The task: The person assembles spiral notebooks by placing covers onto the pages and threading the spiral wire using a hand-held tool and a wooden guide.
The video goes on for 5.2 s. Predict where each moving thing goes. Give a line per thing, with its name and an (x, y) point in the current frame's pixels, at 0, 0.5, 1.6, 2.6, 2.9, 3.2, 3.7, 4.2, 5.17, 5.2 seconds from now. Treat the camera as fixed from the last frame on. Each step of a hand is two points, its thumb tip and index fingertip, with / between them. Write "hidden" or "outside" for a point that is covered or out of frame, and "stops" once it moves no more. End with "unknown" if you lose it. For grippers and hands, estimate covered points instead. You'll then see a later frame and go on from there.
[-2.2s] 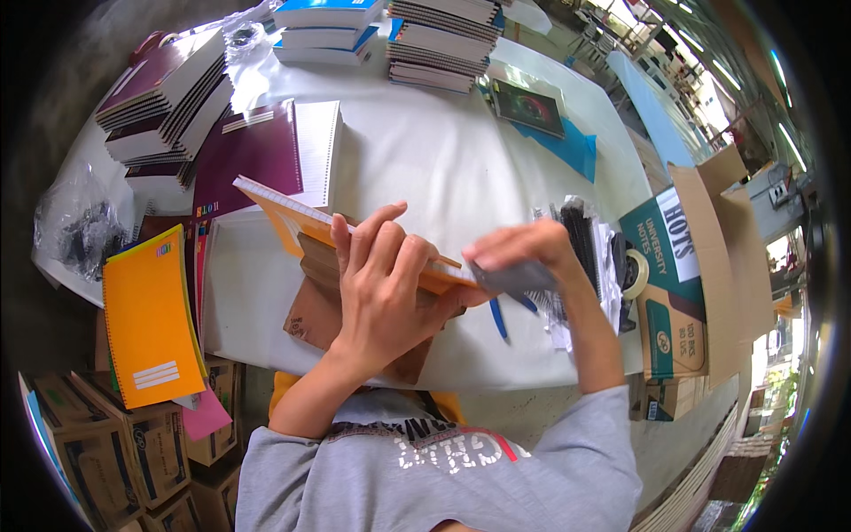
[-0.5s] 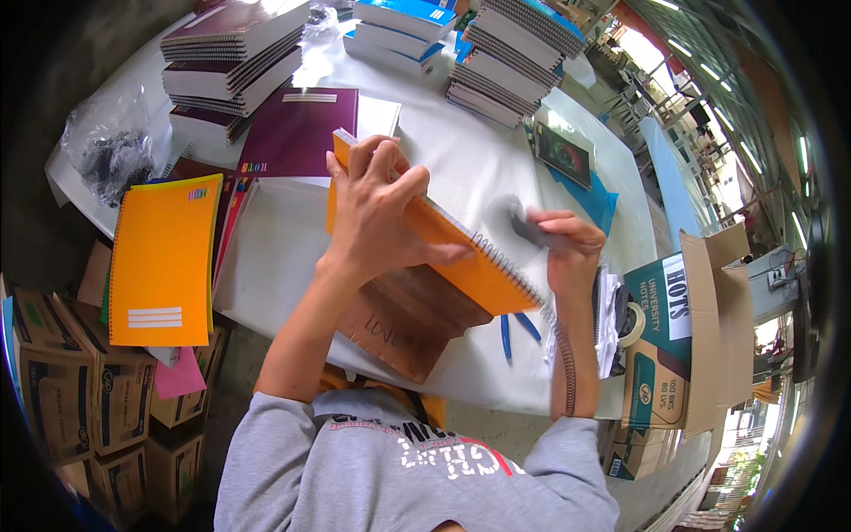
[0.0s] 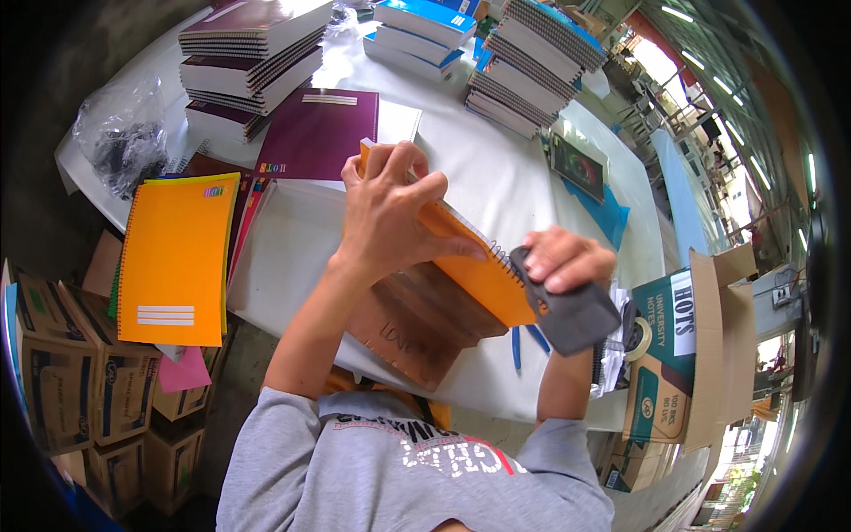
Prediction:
orange spiral notebook: (449, 247) (449, 246) (450, 254) (457, 239) (463, 200) (429, 110) (428, 244) (429, 250) (158, 251) (161, 250)
black rubber hand tool: (565, 303) (503, 235) (435, 193) (521, 239) stops
blue-handled pliers: (524, 339) (524, 339) (524, 339) (524, 339) (518, 334) (554, 332) (546, 414) (495, 407) (535, 352) (535, 352)
black spiral wire: (519, 277) (530, 291) (508, 270) (482, 208) (490, 146) (313, 38) (495, 304) (504, 302) (108, 257) (111, 255)
left hand: (470, 254)/(431, 200) (457, 249)/(421, 195) (426, 220)/(367, 146) (412, 144)/(405, 144) (385, 86)/(383, 91) (254, 96)/(277, 90) (455, 340)/(444, 297) (436, 344)/(456, 311) (114, 313)/(92, 306) (119, 314)/(96, 303)
right hand: (567, 280)/(557, 274) (488, 236)/(482, 222) (431, 185)/(416, 175) (524, 297)/(535, 269) (499, 345)/(521, 319) (536, 339)/(555, 321) (533, 414)/(564, 383) (468, 409)/(486, 379) (536, 275)/(546, 249) (532, 257)/(540, 232)

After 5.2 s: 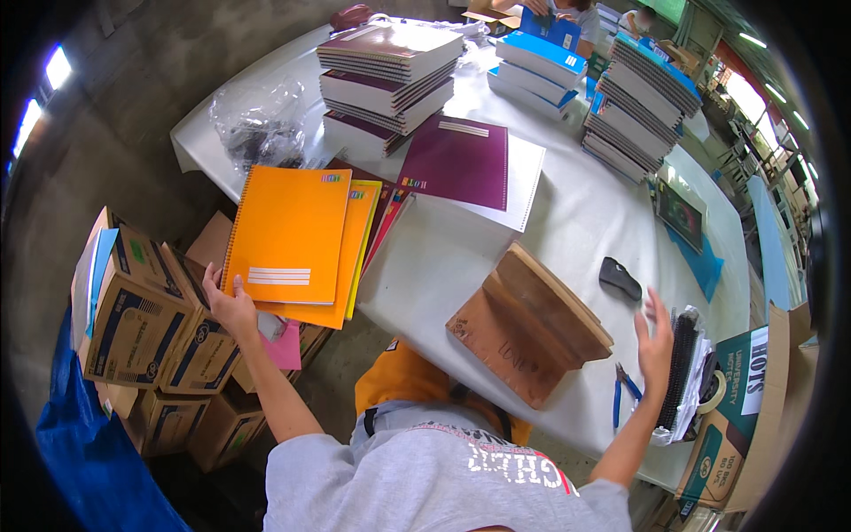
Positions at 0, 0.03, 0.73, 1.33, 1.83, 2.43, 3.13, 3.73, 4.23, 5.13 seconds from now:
orange spiral notebook: (289, 235) (291, 235) (312, 236) (314, 233) (282, 214) (288, 224) stops
purple notebook: (457, 161) (457, 161) (493, 170) (494, 180) (495, 181) (501, 180) (519, 180) (521, 177) (629, 96) (726, 212)
reddish-brown notebook: hidden hidden hidden hidden hidden hidden hidden hidden (516, 181) (491, 156)
black spiral wire: (235, 229) (238, 228) (257, 237) (258, 232) (233, 245) (255, 270) stops
left hand: (233, 277)/(211, 266) (238, 279)/(216, 265) (466, 193)/(435, 165) (265, 235)/(230, 216) (225, 206)/(220, 211) (456, 173)/(412, 152) (502, 214)/(467, 182) (502, 215)/(466, 180) (512, 209)/(470, 173) (437, 146)/(433, 147)
right hand: (636, 314)/(647, 291) (635, 296)/(643, 273) (530, 185)/(526, 195) (531, 197)/(531, 194) (530, 196)/(533, 193) (533, 190)/(532, 193) (560, 192)/(565, 188) (562, 186)/(571, 181) (693, 130)/(705, 119) (752, 292)/(767, 288)

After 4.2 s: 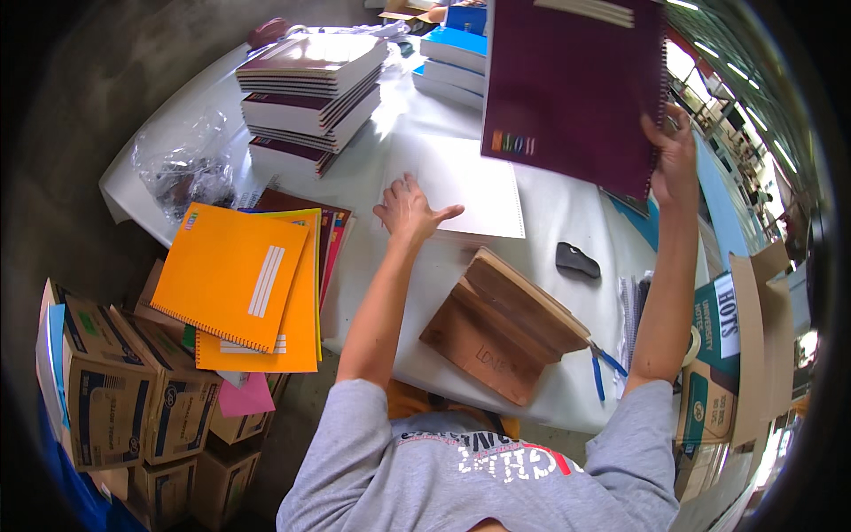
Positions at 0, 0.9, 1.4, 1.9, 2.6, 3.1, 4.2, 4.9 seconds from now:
purple notebook: (574, 86) (679, 187) (554, 183) (485, 329) (509, 336) (541, 280) (514, 272) (528, 267)
reddish-brown notebook: (459, 184) (428, 161) (470, 165) stops
wooden guide stand: (503, 325) (503, 325) (503, 325) (503, 325) (503, 325) (503, 325) (507, 330) (524, 326)
left hand: (459, 213)/(410, 182) (372, 159)/(368, 160) (438, 230)/(437, 228) (433, 320)/(383, 254) (464, 331)/(443, 283) (455, 276)/(451, 233) (415, 286)/(421, 263) (623, 307)/(612, 281)
right hand: (644, 115)/(655, 103) (717, 259)/(730, 253) (618, 239)/(632, 223) (580, 344)/(570, 315) (544, 377)/(566, 366) (592, 339)/(617, 312) (549, 344)/(574, 307) (653, 284)/(652, 265)

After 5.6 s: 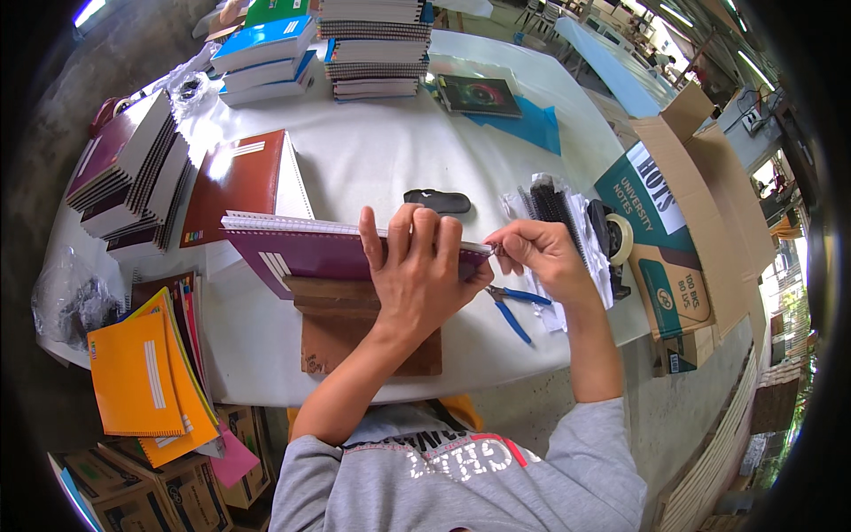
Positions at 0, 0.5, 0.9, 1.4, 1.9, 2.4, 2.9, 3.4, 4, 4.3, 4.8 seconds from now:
purple notebook: (355, 255) (350, 257) (353, 252) (345, 265) (352, 267) (341, 263) (340, 262) (366, 253) (373, 251) (376, 254) (366, 254)
black rubber hand tool: (437, 201) (437, 201) (437, 201) (437, 201) (454, 176) (506, 262) (448, 236) (448, 190) (386, 200) (399, 177) (350, 235)
black spiral wire: (532, 270) (520, 264) (529, 271) (514, 272) (526, 289) (517, 291) (498, 269) (475, 257) (435, 237) (417, 257) (420, 273)
left hand: (473, 255)/(447, 233) (465, 265)/(424, 236) (472, 258)/(439, 233) (448, 270)/(393, 249) (473, 289)/(423, 253) (464, 279)/(415, 262) (467, 281)/(406, 209) (400, 256)/(331, 225) (381, 260)/(316, 224) (357, 253)/(284, 228) (325, 247)/(240, 215)
right hand: (500, 256)/(488, 239) (501, 263)/(490, 243) (508, 247)/(496, 232) (496, 258)/(471, 248) (461, 191)/(453, 176) (488, 260)/(476, 254) (459, 220)/(448, 223) (444, 200)/(426, 187) (399, 196)/(383, 199) (383, 198)/(363, 183) (332, 226)/(296, 220)

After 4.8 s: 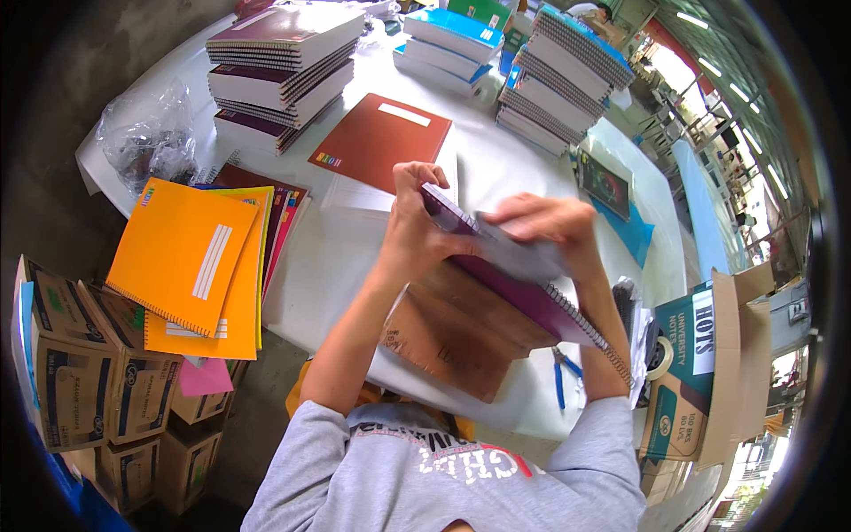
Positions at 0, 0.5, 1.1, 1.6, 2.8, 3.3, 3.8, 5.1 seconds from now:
purple notebook: (503, 273) (479, 273) (492, 197) (492, 289) (495, 285) (352, 160) (184, 249) (183, 254)
reddish-brown notebook: (382, 142) (382, 142) (382, 142) (382, 142) (382, 142) (382, 142) (382, 142) (421, 161)
black rubber hand tool: (519, 253) (450, 212) hidden hidden hidden (539, 246) stops
blue-handled pliers: (562, 371) (562, 371) (556, 363) (572, 394) (529, 423) (576, 375) (567, 357) (567, 357)
black spiral wire: (572, 313) (515, 278) (570, 159) (570, 341) (575, 338) (273, 129) (135, 302) (149, 308)
left hand: (491, 250)/(429, 175) (482, 262)/(420, 189) (375, 50)/(380, 56) (498, 373)/(526, 362) (483, 382)/(534, 364) (215, 253)/(200, 226) (197, 320)/(177, 315) (399, 213)/(367, 166)
right hand: (513, 238)/(502, 217) (468, 224)/(447, 208) (539, 374)/(562, 345) (548, 400)/(575, 382) (505, 426)/(523, 399) (571, 373)/(579, 355) (569, 311)/(577, 289) (463, 176)/(460, 177)

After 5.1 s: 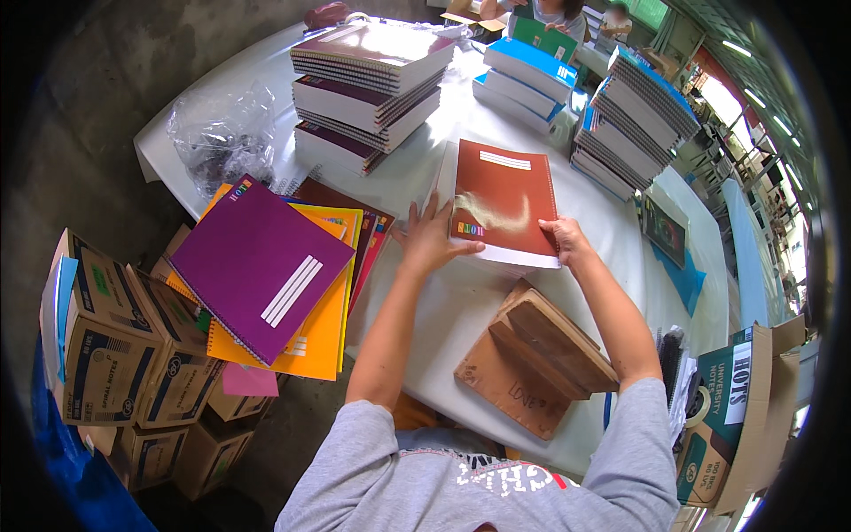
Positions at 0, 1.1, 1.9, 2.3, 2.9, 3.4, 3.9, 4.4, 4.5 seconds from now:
reddish-brown notebook: (504, 199) (537, 175) (537, 371) (557, 370) (562, 336) (609, 255) (540, 308) (595, 322) (595, 322)
left hand: (482, 250)/(452, 199) (475, 234)/(436, 184) (487, 345)/(486, 301) (477, 348)/(465, 306) (473, 338)/(473, 302) (511, 278)/(503, 243) (469, 301)/(474, 276) (566, 332)/(562, 264) (586, 349)/(589, 278)
right hand: (540, 217)/(536, 217) (570, 197)/(575, 172) (607, 419)/(623, 365) (598, 424)/(643, 397) (590, 412)/(609, 395) (644, 350)/(660, 334) (655, 352)/(664, 344) (673, 351)/(680, 337) (679, 351)/(686, 336)

